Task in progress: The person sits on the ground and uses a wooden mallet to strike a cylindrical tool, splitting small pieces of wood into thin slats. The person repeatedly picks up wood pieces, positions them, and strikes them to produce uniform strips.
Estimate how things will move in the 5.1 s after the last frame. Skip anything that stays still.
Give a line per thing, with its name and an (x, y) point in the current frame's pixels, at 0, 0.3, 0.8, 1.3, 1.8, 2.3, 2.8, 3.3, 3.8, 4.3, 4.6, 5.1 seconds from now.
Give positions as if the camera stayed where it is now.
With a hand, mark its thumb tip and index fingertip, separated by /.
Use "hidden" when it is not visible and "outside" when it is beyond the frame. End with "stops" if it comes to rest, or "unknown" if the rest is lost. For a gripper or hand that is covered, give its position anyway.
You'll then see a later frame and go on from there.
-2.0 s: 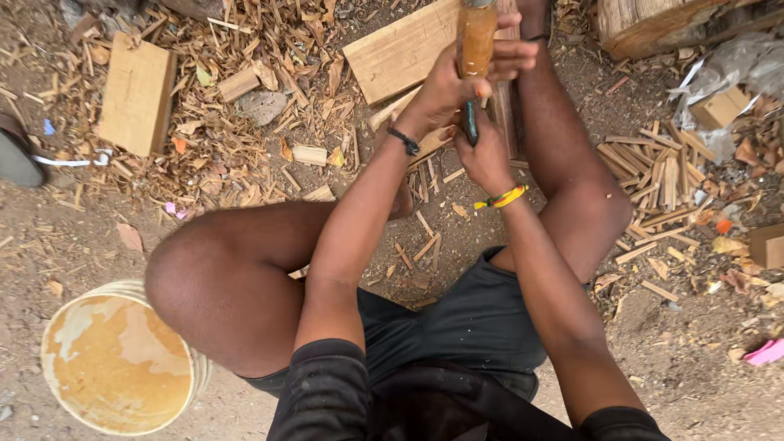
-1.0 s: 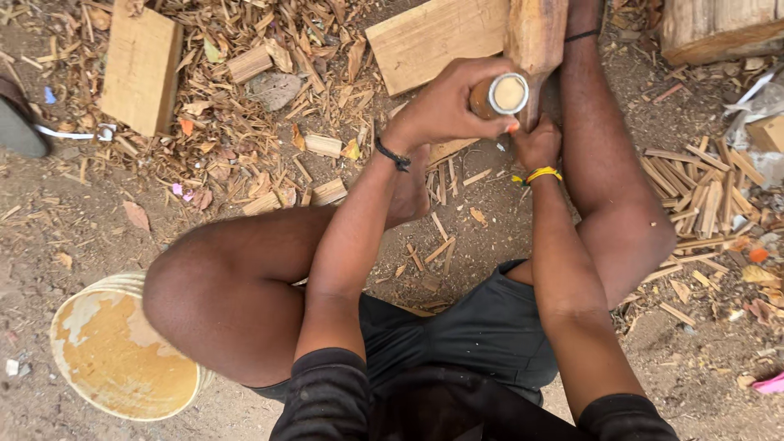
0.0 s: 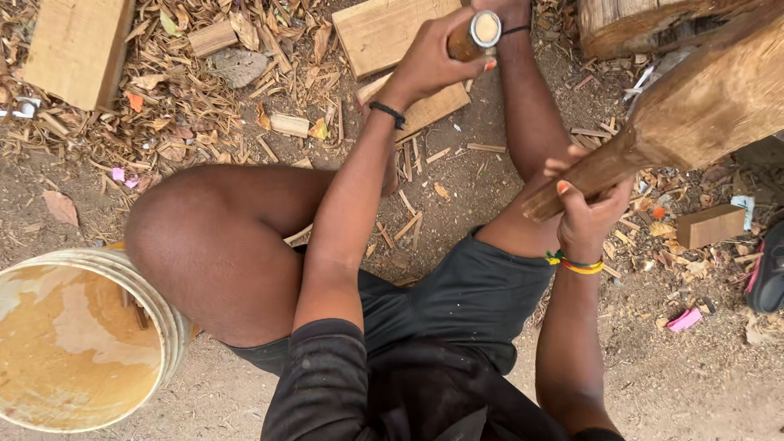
wide chisel with wooden handle: (469, 40) (481, 44) (472, 39) (473, 31) (435, 49) (474, 55) (482, 50) (412, 16) (457, 45) (451, 46) (448, 46) (467, 52)
wooden mallet: (680, 116) (690, 144) (594, 72) (671, 76) (577, 91) (696, 207) (690, 213) (696, 196) (726, 164) (523, 97) (626, 92) (682, 144)
left hand: (495, 71)/(492, 27) (501, 67)/(503, 25) (504, 66)/(504, 14) (498, 63)/(501, 23) (466, 59)/(455, 37) (514, 75)/(499, 29) (512, 62)/(501, 35) (446, 17)/outside (482, 65)/(482, 42) (453, 89)/(447, 64) (478, 69)/(466, 19) (494, 69)/(488, 35)
right hand: (570, 181)/(609, 155) (604, 177)/(632, 168) (641, 159)/(668, 148) (608, 157)/(638, 140) (556, 187)/(591, 173) (637, 188)/(675, 180) (656, 199)/(698, 202) (639, 182)/(685, 185) (651, 158)/(731, 143) (553, 164)/(598, 127) (597, 165)/(649, 136) (609, 172)/(673, 158)

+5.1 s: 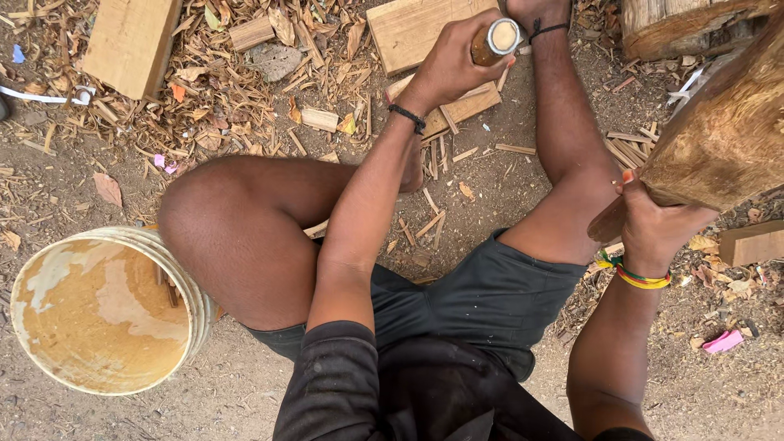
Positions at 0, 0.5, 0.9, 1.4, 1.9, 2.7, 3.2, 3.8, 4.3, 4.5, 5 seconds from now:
wide chisel with wooden handle: (489, 47) (486, 41) (482, 41) (465, 21) (458, 33) (448, 49) (425, 5) (419, 5) stops
wooden mallet: (710, 141) (707, 139) (713, 145) (762, 145) (563, 60) (560, 67) (530, 66) (546, 52) stops
thin wooden slat: hidden hidden hidden hidden hidden hidden hidden hidden (487, 33) (468, 30) (459, 34)
left hand: (515, 64)/(511, 29) (513, 56)/(507, 21) (511, 59)/(501, 34) (495, 36)/(488, 6) (514, 58)/(506, 14) (471, 64)/(461, 50) (470, 3)/outside (460, 1)/outside (452, 7)/outside stops
right hand: (631, 172)/(699, 160) (627, 184)/(686, 166) (638, 185)/(722, 171) (720, 130)/(740, 130) (599, 129)/(673, 53) (560, 143)/(620, 84) (546, 95)/(566, 78) (432, 96)/(428, 87) (431, 92)/(426, 81) stops

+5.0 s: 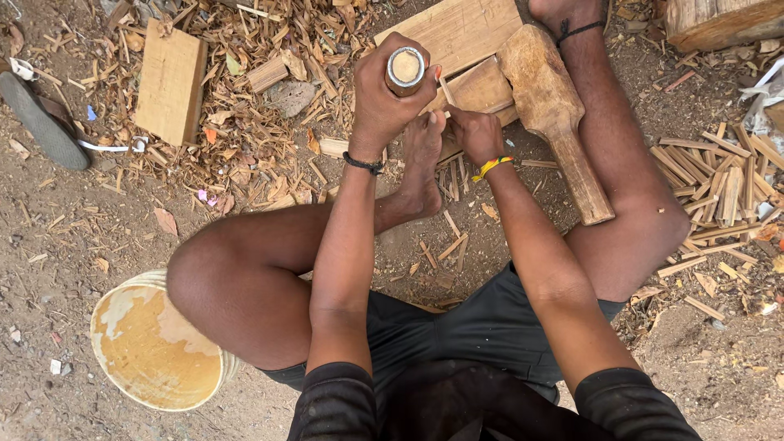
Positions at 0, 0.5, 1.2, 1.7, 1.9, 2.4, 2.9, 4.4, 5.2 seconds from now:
wide chisel with wooden handle: (405, 74) (432, 80) (456, 86) (459, 79) (463, 83) (453, 84) hidden hidden (322, 139)
wooden mallet: (548, 102) (548, 102) (549, 110) (601, 121) (715, 160) (620, 204) (536, 174) hidden hidden
left hand: (437, 68)/(421, 62) (467, 81)/(455, 73) (487, 98)/(478, 80) (493, 94)/(484, 69) (496, 96)/(480, 74) (486, 103)/(474, 90) (478, 120)/(474, 104) unknown
right hand: (450, 119)/(446, 106) (505, 99)/(505, 93) (546, 177)/(594, 129) (577, 185)/(613, 150) (635, 193)/(715, 154) (634, 225)/(722, 169) (602, 239)/(653, 183) (622, 217)/(653, 192) (439, 107)/(443, 86)

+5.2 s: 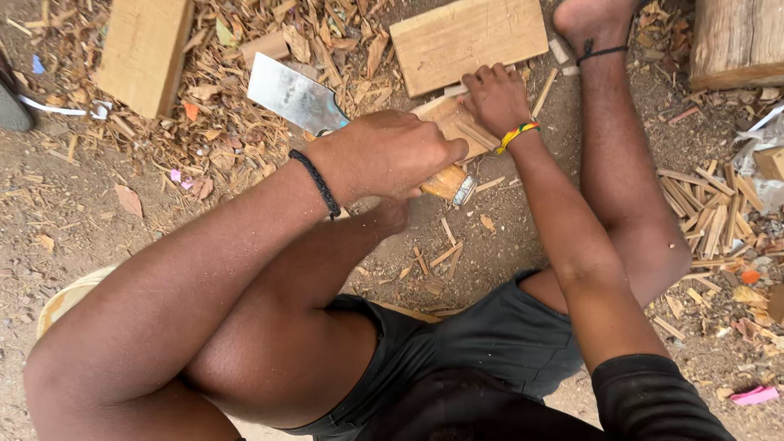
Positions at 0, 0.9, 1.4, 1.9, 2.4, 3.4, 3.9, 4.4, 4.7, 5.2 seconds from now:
wide chisel with wooden handle: (358, 138) (353, 133) (346, 145) (346, 141) (346, 144) (344, 153) (339, 151) (338, 146) (363, 147) (339, 124)
bunch of thin wooden slats: (475, 120) (524, 84) (512, 88) (516, 84) (540, 85) (475, 83) (481, 87) (473, 79) (483, 84) (499, 92)
left hand: (413, 186)/(438, 154) (399, 180)/(427, 144) (399, 184)/(417, 148) (400, 200)/(418, 156) (388, 202)/(413, 167) (396, 194)/(418, 157) (403, 195)/(416, 160) (398, 188)/(411, 165) (410, 192)/(433, 167) (395, 170)/(414, 145)
right hand: (462, 101)/(469, 79) (512, 96)/(519, 91) (501, 102)/(522, 91) (497, 92)/(538, 65) (531, 90)/(552, 69) (466, 92)/(482, 70) (464, 103)/(497, 65) (466, 98)/(489, 68) (471, 113)/(484, 92) (447, 111)/(478, 85)

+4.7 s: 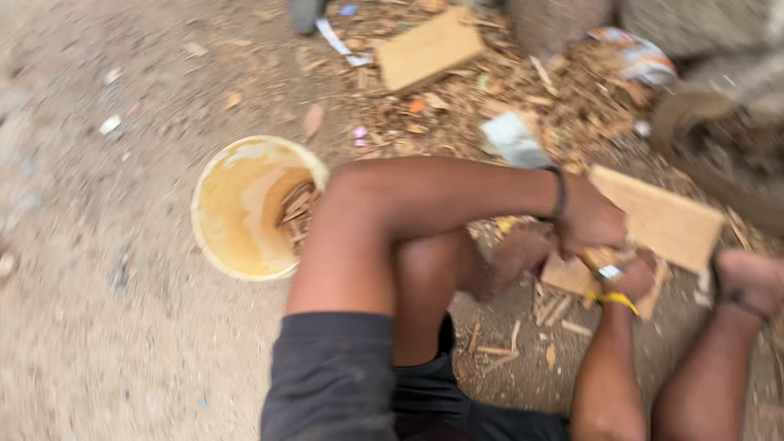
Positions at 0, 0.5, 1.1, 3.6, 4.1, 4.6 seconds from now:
wide chisel with wooden handle: (557, 196) (554, 169) (603, 171) hidden (626, 151) (669, 137)
bunch of thin wooden slats: (646, 235) (655, 250) (667, 268) hidden hidden hidden
small wood block: (553, 216) (553, 216) (553, 216) hidden (516, 197) (696, 294)
left hand: (563, 253)/(598, 250) (565, 230)/(595, 225) (603, 238)/(634, 233) unknown
right hand: (617, 249)/(641, 242) (599, 232)/(639, 234) (677, 262)/(685, 260) (487, 221)/(494, 200) (522, 223)/(523, 221) (665, 281)/(675, 271)

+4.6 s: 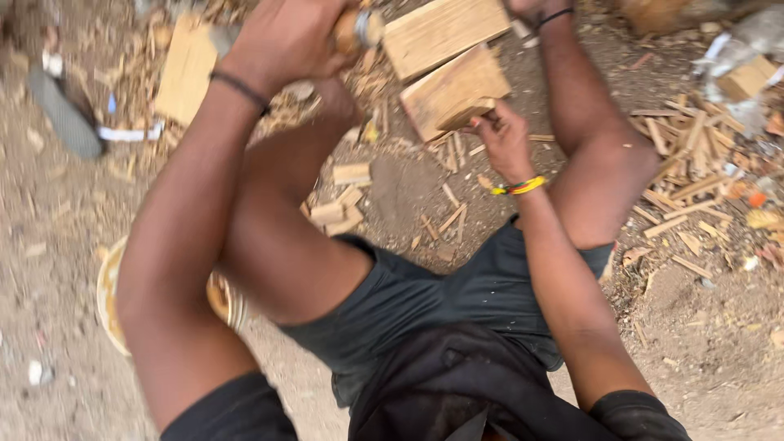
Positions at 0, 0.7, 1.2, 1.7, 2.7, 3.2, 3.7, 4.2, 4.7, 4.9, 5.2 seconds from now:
wide chisel with wooden handle: (325, 33) (336, 68) (308, 81) (359, 20) (526, 75) (489, 43) (517, 31) (504, 60) (503, 58) (502, 56) (485, 45)
wooden mallet: hidden hidden hidden hidden hidden (746, 249) outside (609, 61) (591, 59) (598, 56) (716, 44)
small wood block: (467, 115) (454, 89) (449, 92) (446, 90) hidden hidden hidden hidden hidden hidden hidden
left hand: (351, 61)/(344, 19) (373, 83)/(370, 51) (344, 98)/(336, 65) (393, 38)/(382, 4) (537, 94)/(541, 63) (516, 56)/(507, 32) (537, 49)/(529, 14) (531, 73)/(526, 25) (525, 73)/(522, 31) (519, 80)/(513, 49) (511, 67)/(505, 30)
right hand: (474, 116)/(471, 103) (460, 97)/(457, 82) (458, 106)/(452, 91) (652, 133)/(652, 131) (592, 293)/(587, 279) (674, 290)/(691, 283) (764, 218)/outside (647, 118)/(692, 87) (641, 125)/(683, 88) (635, 128)/(670, 115) (661, 124)/(691, 101)

